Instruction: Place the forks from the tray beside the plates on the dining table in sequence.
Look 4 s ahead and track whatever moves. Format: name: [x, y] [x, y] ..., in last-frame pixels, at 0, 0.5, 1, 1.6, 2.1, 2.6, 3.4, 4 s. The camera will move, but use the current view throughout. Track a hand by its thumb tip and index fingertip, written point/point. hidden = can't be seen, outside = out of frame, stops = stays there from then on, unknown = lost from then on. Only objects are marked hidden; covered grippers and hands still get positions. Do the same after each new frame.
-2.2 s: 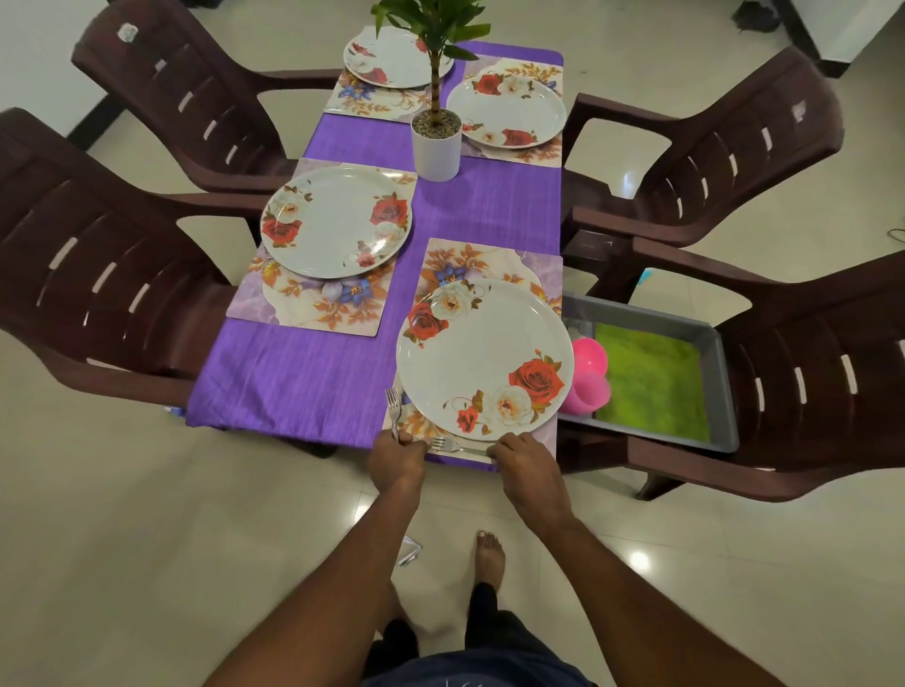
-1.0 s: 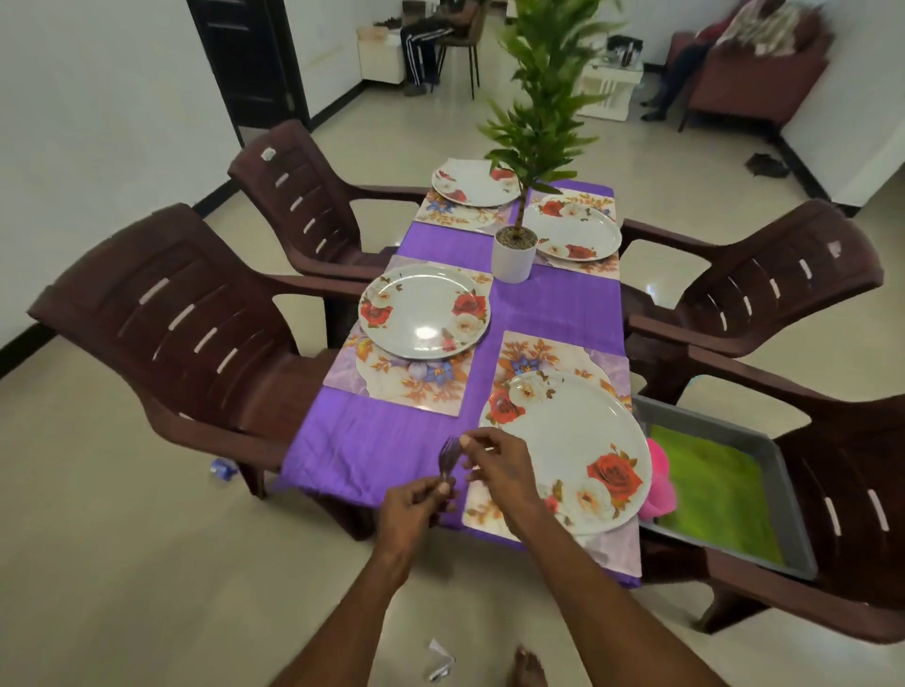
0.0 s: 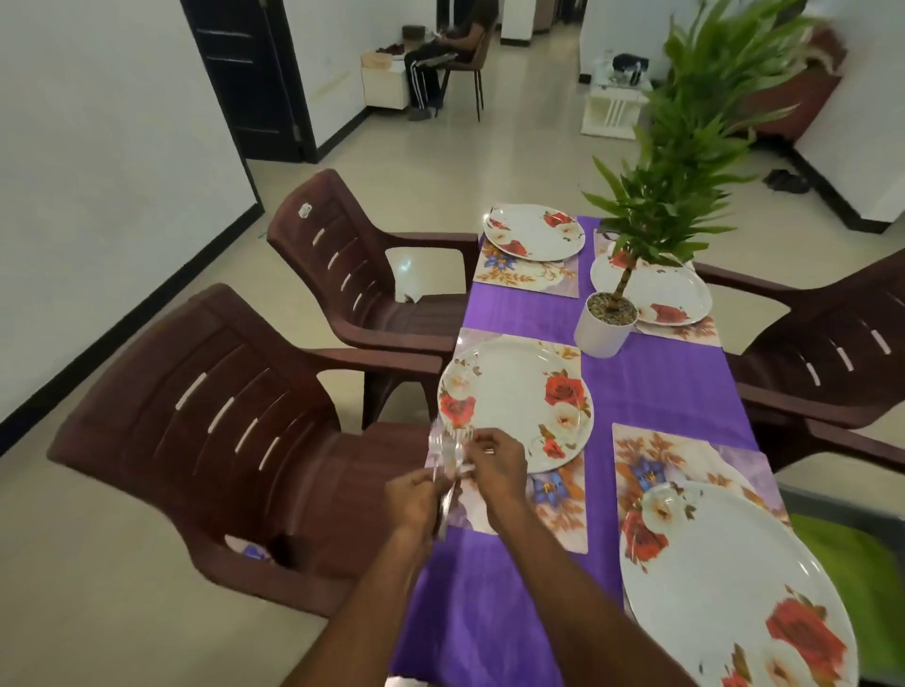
steel fork: [452, 475] [488, 374] [492, 325] [511, 334] [514, 336] [514, 336] [517, 322] hidden
steel fork: [436, 465] [442, 370] [453, 313] [483, 316] [486, 317] [485, 318] [457, 340] [187, 380]
steel fork: [436, 465] [442, 370] [453, 313] [483, 316] [486, 317] [485, 318] [455, 345] [181, 389]
left hand: [456, 475]/[456, 478] [458, 368]/[462, 386] [464, 332]/[463, 335] [492, 333]/[485, 335] [497, 333]/[487, 332] [496, 330]/[486, 332] [453, 350]/[463, 353] [195, 380]/[196, 381]
right hand: [469, 447]/[467, 440] [522, 353]/[526, 348] [520, 336]/[520, 329] [541, 336]/[538, 332] [541, 343]/[539, 341] [538, 343]/[542, 339] [469, 319]/[466, 318] [188, 361]/[197, 354]

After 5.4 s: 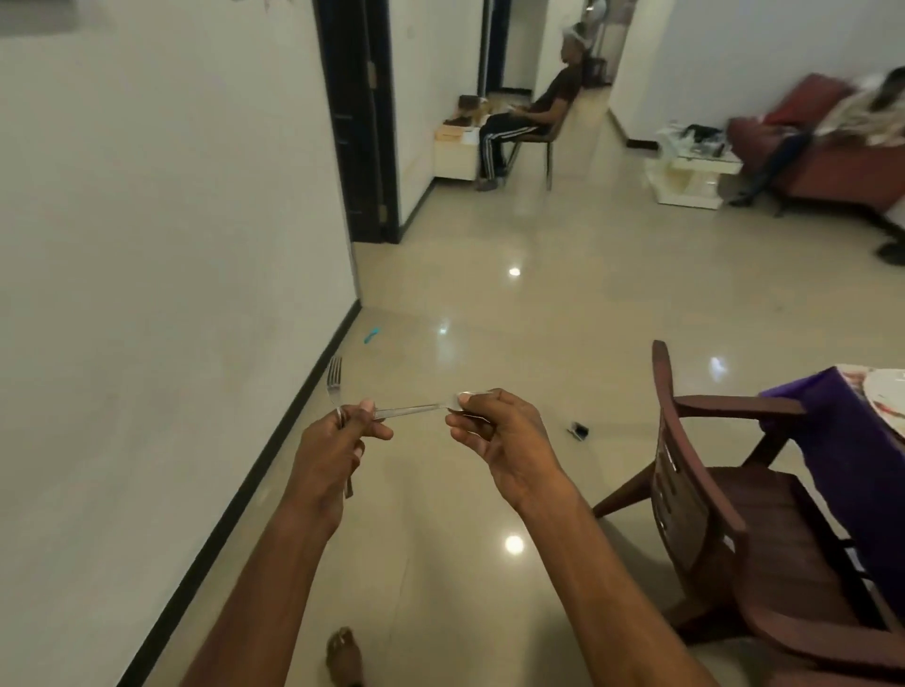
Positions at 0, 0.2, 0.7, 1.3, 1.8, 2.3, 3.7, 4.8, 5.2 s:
steel fork: [424, 409] [457, 315] [608, 224] [787, 201] [860, 253] outside [900, 363] [903, 361] outside
steel fork: [339, 411] [393, 295] [572, 198] [744, 191] [870, 208] outside outside outside outside
left hand: [371, 403]/[384, 427] [418, 303]/[423, 321] [583, 219]/[582, 228] [757, 208]/[754, 216] [877, 227]/[879, 233] outside outside outside outside
right hand: [460, 405]/[469, 408] [484, 315]/[489, 316] [636, 228]/[635, 232] [790, 202]/[793, 203] [858, 261]/[866, 258] outside [867, 369]/[873, 366] [872, 372]/[863, 380] outside

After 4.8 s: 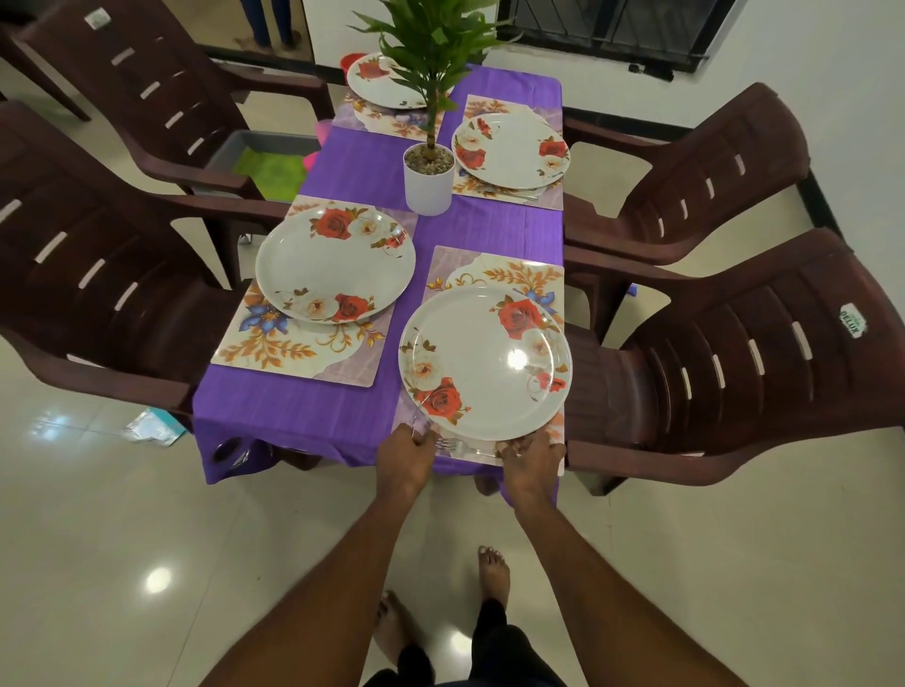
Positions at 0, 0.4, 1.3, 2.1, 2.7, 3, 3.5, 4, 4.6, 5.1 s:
steel fork: [470, 448] [440, 448] hidden hidden hidden hidden hidden hidden hidden hidden
steel fork: [420, 433] [372, 372] [336, 204] [354, 204] [347, 204] [355, 206] stops
left hand: [430, 427]/[422, 450] [361, 379]/[377, 388] [308, 200]/[302, 203] [325, 194]/[318, 197] [317, 196]/[316, 198] [319, 214]/[322, 207] [318, 214]/[323, 207] [315, 213]/[322, 201] [220, 164]/[214, 142] outside
right hand: [506, 446]/[528, 433] [411, 343]/[407, 348] [376, 214]/[367, 207] [387, 207]/[385, 208] [379, 207]/[383, 210] [381, 220]/[383, 218] [387, 234]/[387, 220] [383, 227]/[390, 217] [254, 158]/[281, 145] outside

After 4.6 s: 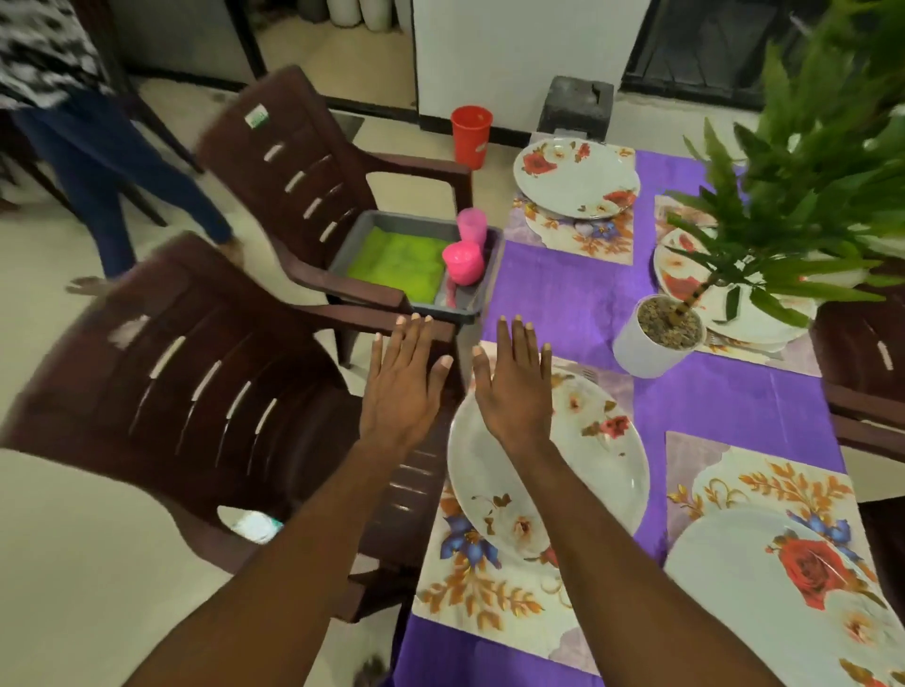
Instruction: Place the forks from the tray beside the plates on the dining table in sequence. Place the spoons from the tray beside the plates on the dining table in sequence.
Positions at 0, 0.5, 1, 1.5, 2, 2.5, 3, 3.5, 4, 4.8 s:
left hand: [442, 359]/[429, 321] outside outside outside outside outside outside [415, 14]/[450, 29] [470, 116]/[492, 132] [479, 278]/[488, 297]
right hand: [483, 350]/[505, 320] [0, 357]/[48, 299] outside outside outside outside outside/[398, 6] [416, 38]/[425, 60] [451, 156]/[452, 166] [460, 320]/[457, 328]

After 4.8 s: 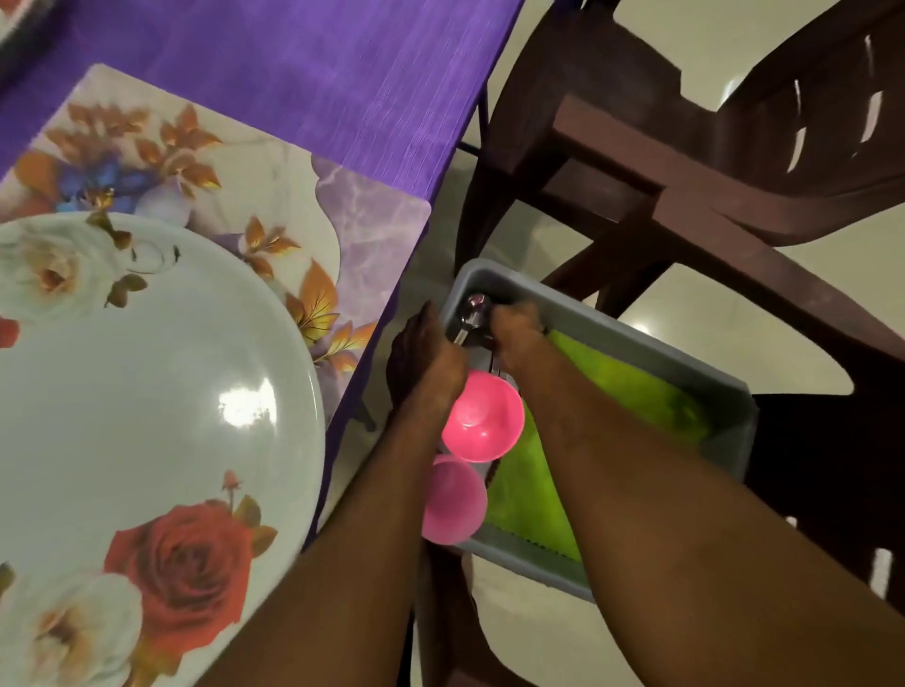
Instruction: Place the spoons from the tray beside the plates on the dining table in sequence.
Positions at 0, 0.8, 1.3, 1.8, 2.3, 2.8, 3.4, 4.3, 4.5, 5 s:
steel spoon: [468, 323] [471, 322] [556, 242] [368, 248] [157, 326] [256, 212] [265, 204] [270, 215] [210, 194] [242, 222]
steel spoon: [468, 323] [471, 322] [561, 238] [305, 229] outside outside outside outside hidden hidden
steel spoon: [468, 323] [471, 322] [559, 240] [327, 234] outside outside outside outside outside outside
steel spoon: [468, 323] [471, 322] [559, 240] [327, 234] outside outside outside outside outside outside
left hand: [446, 337]/[431, 300] [451, 348]/[425, 299] [523, 240]/[527, 253] [403, 305]/[456, 306] outside outside outside outside outside outside
right hand: [479, 314]/[482, 312] [485, 301]/[484, 296] [604, 194]/[590, 179] [408, 74]/[357, 53] outside [173, 206]/[155, 152] [189, 194]/[209, 177] [237, 192]/[227, 165] [36, 137]/[48, 113] outside

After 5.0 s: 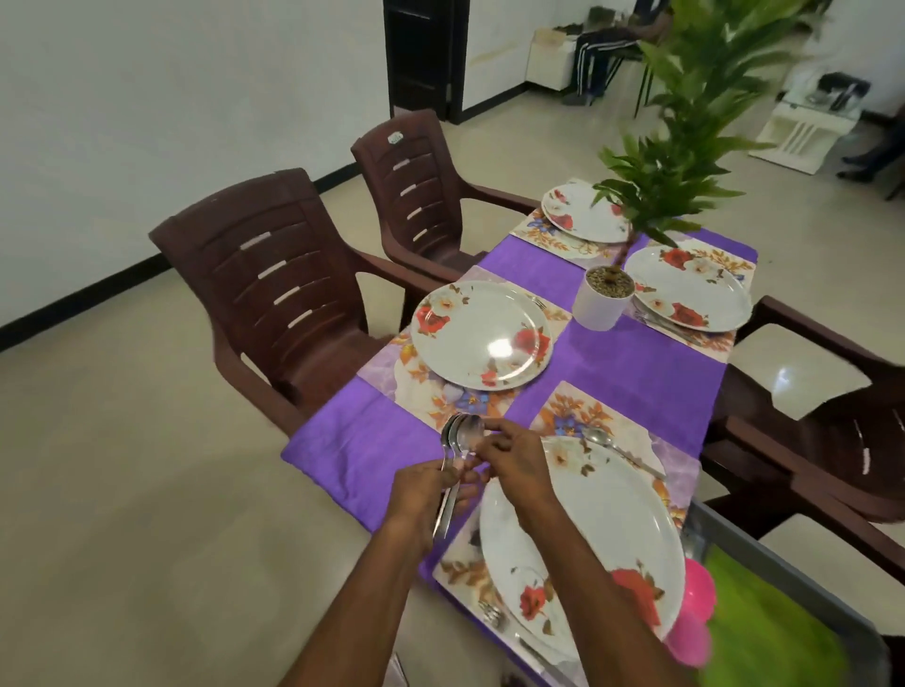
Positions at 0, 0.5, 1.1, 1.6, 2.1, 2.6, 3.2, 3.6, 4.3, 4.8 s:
steel spoon: [455, 467] [365, 396] [408, 367] [421, 369] [421, 365] [402, 353] hidden hidden hidden hidden
steel spoon: [448, 467] [332, 400] [384, 346] [404, 349] [400, 345] [325, 295] [54, 152] [63, 129] [234, 65] [359, 35]
steel spoon: [448, 467] [332, 400] [384, 346] [404, 349] [400, 345] [319, 299] [32, 160] [17, 112] [208, 48] [347, 23]
left hand: [462, 469]/[474, 466] [336, 400]/[347, 409] [391, 358]/[389, 362] [402, 363]/[400, 367] [403, 352]/[400, 358] [324, 303]/[336, 315] [36, 167]/[53, 181] [32, 120]/[40, 123] [222, 48]/[226, 53] [349, 26]/[354, 28]
right hand: [478, 445]/[473, 431] [428, 384]/[423, 379] [435, 394]/[442, 385] [452, 397]/[454, 393] [449, 389]/[459, 390] [335, 287]/[335, 284] [61, 131]/[59, 129] [94, 126]/[94, 114] [254, 61]/[261, 66] [372, 34]/[375, 40]

